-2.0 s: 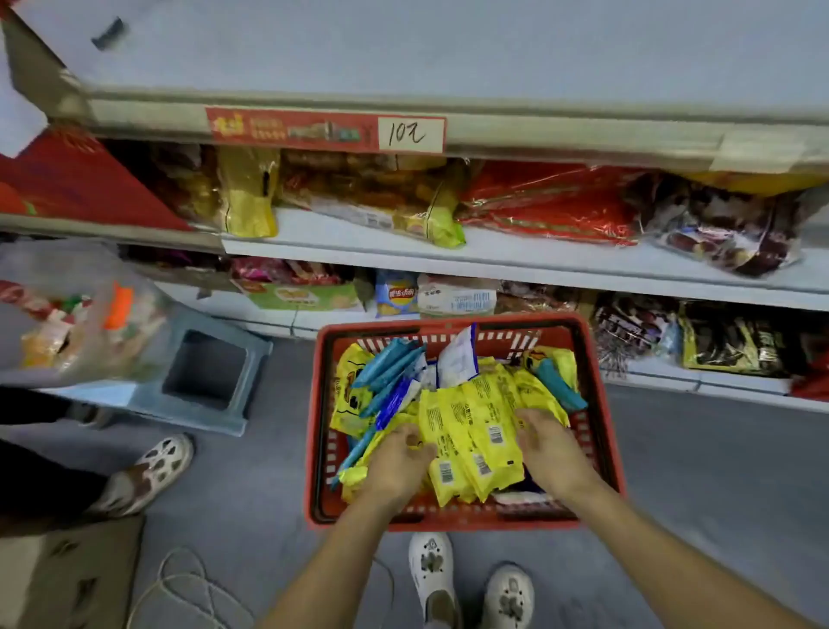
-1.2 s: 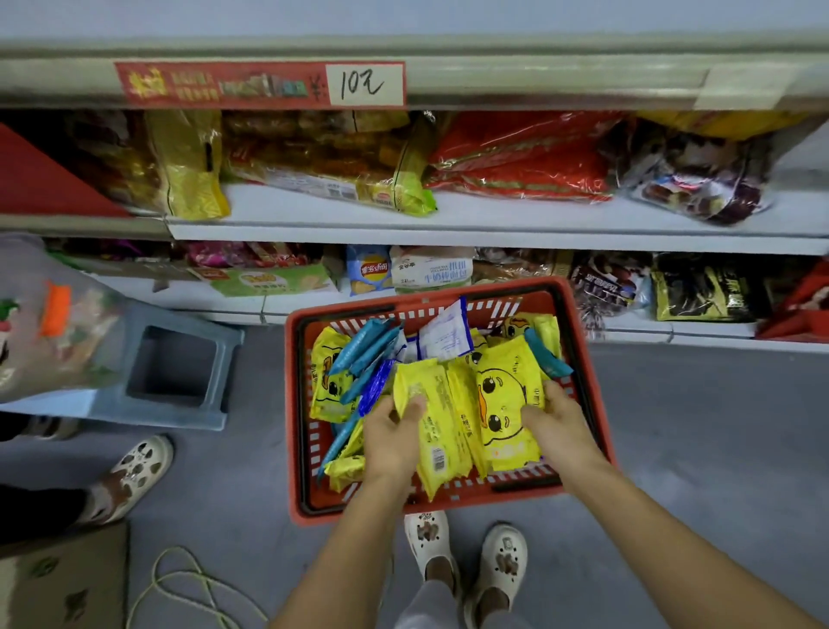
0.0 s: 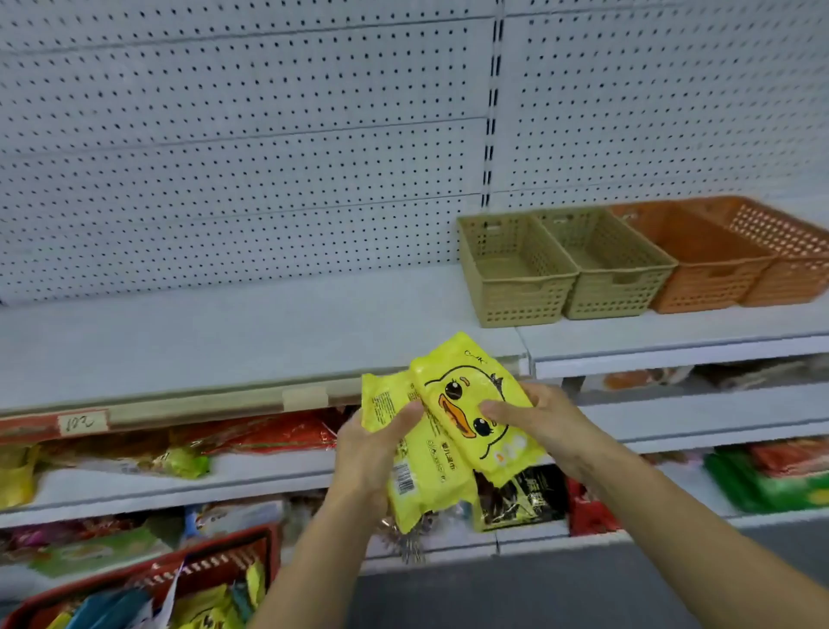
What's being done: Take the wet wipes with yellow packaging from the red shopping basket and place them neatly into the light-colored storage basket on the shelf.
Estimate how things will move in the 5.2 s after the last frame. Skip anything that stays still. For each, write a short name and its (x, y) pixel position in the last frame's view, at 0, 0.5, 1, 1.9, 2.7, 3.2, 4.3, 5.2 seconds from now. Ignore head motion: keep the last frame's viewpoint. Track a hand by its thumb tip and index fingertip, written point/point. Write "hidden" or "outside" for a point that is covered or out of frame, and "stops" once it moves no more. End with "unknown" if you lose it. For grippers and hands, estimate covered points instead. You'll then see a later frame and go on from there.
yellow duck wet wipes pack: (475, 405) (520, 217) (497, 257) stops
yellow duck wet wipes pack: (412, 454) (436, 284) (442, 262) (488, 207) (504, 264) (499, 283) (504, 270) (504, 270)
left hand: (427, 410)/(418, 407) (436, 257)/(432, 265) (443, 238)/(440, 247) (444, 188)/(458, 202) (479, 254)/(482, 242) (477, 259)/(481, 245) (441, 398)/(436, 378) outside
right hand: (479, 408)/(477, 404) (530, 221)/(527, 214) (505, 252)/(497, 236) (505, 187)/(501, 192) (529, 244)/(532, 244) (516, 295)/(492, 274) (483, 394)/(477, 376) outside

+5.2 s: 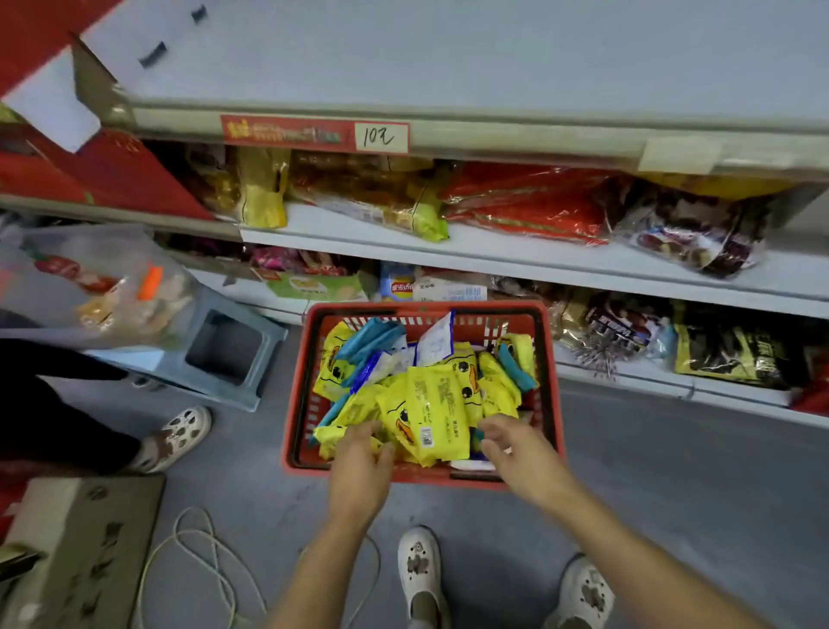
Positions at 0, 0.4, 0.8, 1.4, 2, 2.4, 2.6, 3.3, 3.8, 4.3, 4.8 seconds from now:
yellow duck wet wipes pack: (438, 412) (431, 396) (441, 404) (784, 447) outside outside outside outside stops
yellow duck wet wipes pack: (352, 418) (355, 419) (350, 419) (635, 419) outside outside outside outside outside outside outside
left hand: (388, 446)/(384, 423) (348, 446)/(359, 424) (351, 420)/(343, 412) (619, 352)/(637, 344) outside outside outside outside outside outside outside
right hand: (483, 443)/(474, 427) (402, 433)/(452, 387) (439, 410)/(448, 400) (827, 422)/(712, 436) outside outside outside outside outside outside outside

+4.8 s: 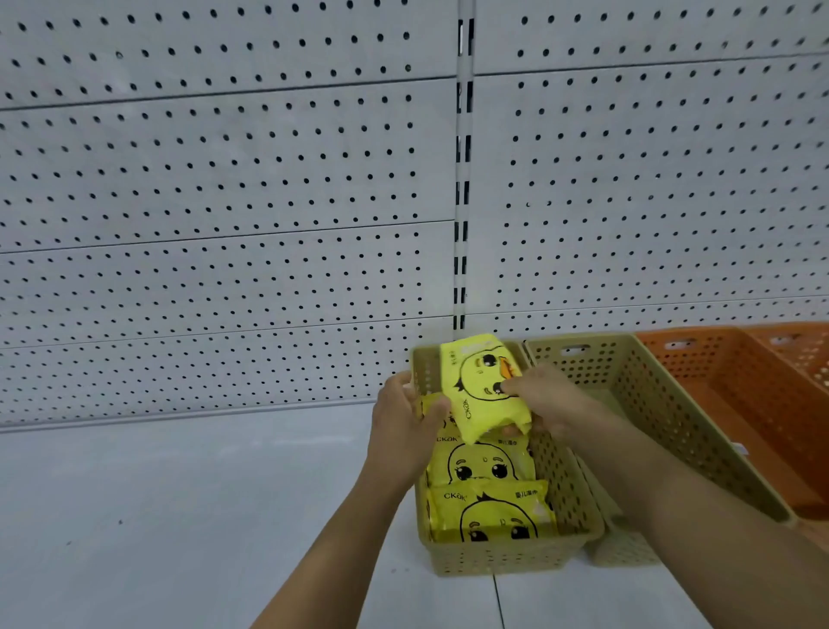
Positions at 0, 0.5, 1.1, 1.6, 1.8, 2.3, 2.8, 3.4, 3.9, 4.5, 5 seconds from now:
yellow duck wet wipes pack: (483, 386) (459, 421) (467, 406) (465, 410) (464, 419) stops
left hand: (449, 396)/(426, 374) (430, 456)/(419, 403) (427, 458)/(414, 402) (429, 449)/(411, 400) (432, 465)/(437, 430) outside outside outside outside outside outside
right hand: (498, 391)/(498, 390) (507, 442)/(472, 400) (430, 433)/(437, 385) (433, 444)/(431, 405) (435, 474)/(444, 440) outside outside outside outside outside outside

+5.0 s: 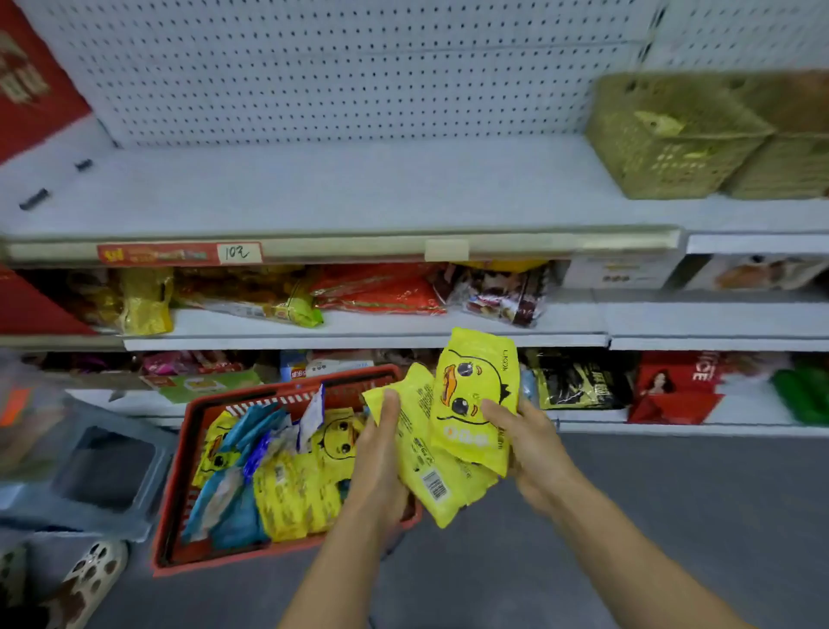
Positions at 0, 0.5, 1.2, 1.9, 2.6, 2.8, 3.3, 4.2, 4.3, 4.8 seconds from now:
yellow duck wet wipes pack: (474, 396) (628, 286) (732, 42) (654, 141) (643, 112) stops
yellow duck wet wipes pack: (425, 447) (568, 344) (594, 139) (594, 127) (641, 68) (675, 54) (712, 85) (666, 126) (667, 122) (672, 129)
left hand: (405, 395)/(423, 398) (568, 290)/(567, 295) (590, 99)/(588, 111) (572, 91)/(583, 105) (597, 38)/(595, 59) (626, 36)/(625, 69) (659, 82)/(655, 83) (652, 117)/(668, 84) (654, 117)/(666, 88) (666, 144)/(651, 129)
right hand: (478, 408)/(474, 395) (653, 289)/(636, 293) (737, 44)/(742, 32) (658, 124)/(640, 113) (670, 68)/(658, 54) (724, 12)/(697, 39) (728, 67)/(724, 66) (658, 155)/(640, 147) (659, 150)/(644, 141) (678, 145)/(667, 141)

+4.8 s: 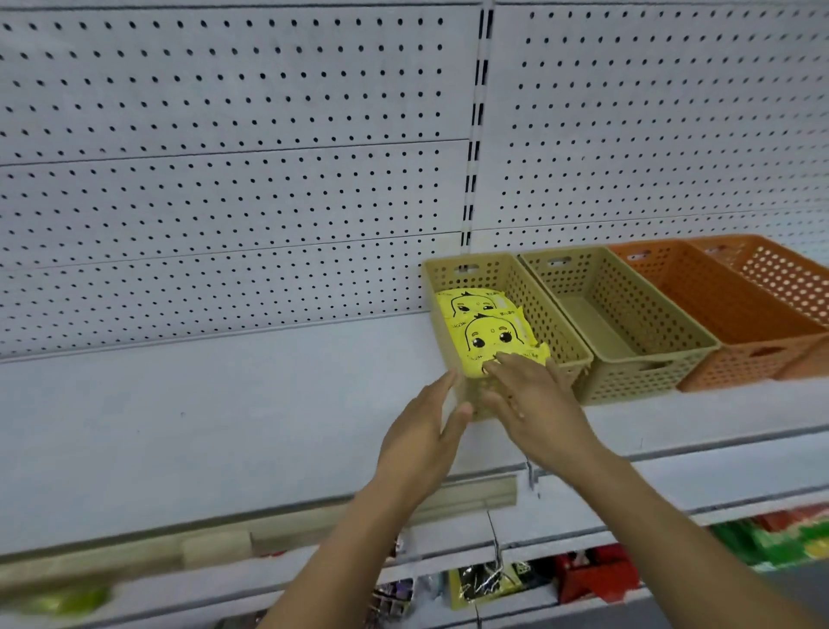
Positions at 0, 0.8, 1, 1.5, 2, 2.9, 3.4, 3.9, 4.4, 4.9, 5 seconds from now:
yellow duck wet wipes pack: hidden hidden hidden outside outside outside outside (470, 357) (479, 277) (461, 288) (472, 291)
yellow duck wet wipes pack: hidden outside outside outside outside outside outside (417, 397) (410, 337) (415, 320) (417, 317)
left hand: (469, 402)/(457, 368) outside outside outside outside outside outside (420, 345)/(429, 353) (384, 304)/(404, 313) (380, 286)/(408, 296) (381, 282)/(410, 291)
right hand: (488, 391)/(482, 375) outside outside outside outside outside (472, 612)/(466, 623) (500, 334)/(498, 339) (504, 275)/(505, 273) (472, 297)/(475, 268) (466, 306)/(466, 288)

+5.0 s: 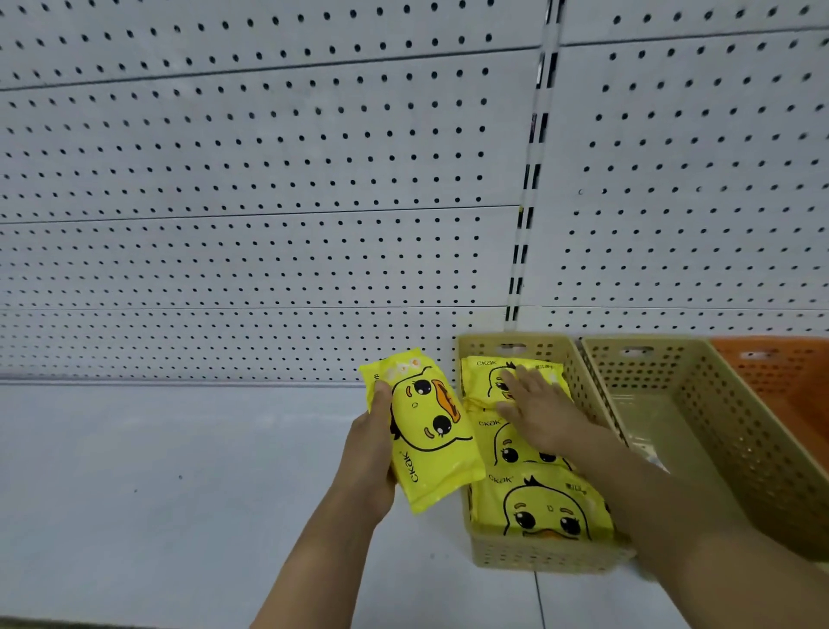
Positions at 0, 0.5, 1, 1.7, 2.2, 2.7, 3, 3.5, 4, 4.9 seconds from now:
yellow duck wet wipes pack: (424, 428) (525, 401) (527, 422) (521, 435) stops
left hand: (384, 380)/(421, 392) (490, 385)/(490, 428) (482, 405)/(469, 388) (486, 455)/(474, 413) outside outside outside outside outside outside
right hand: (500, 401)/(507, 373) (539, 331)/(539, 352) (577, 384)/(578, 398) (495, 461)/(511, 416) outside outside outside outside outside unknown

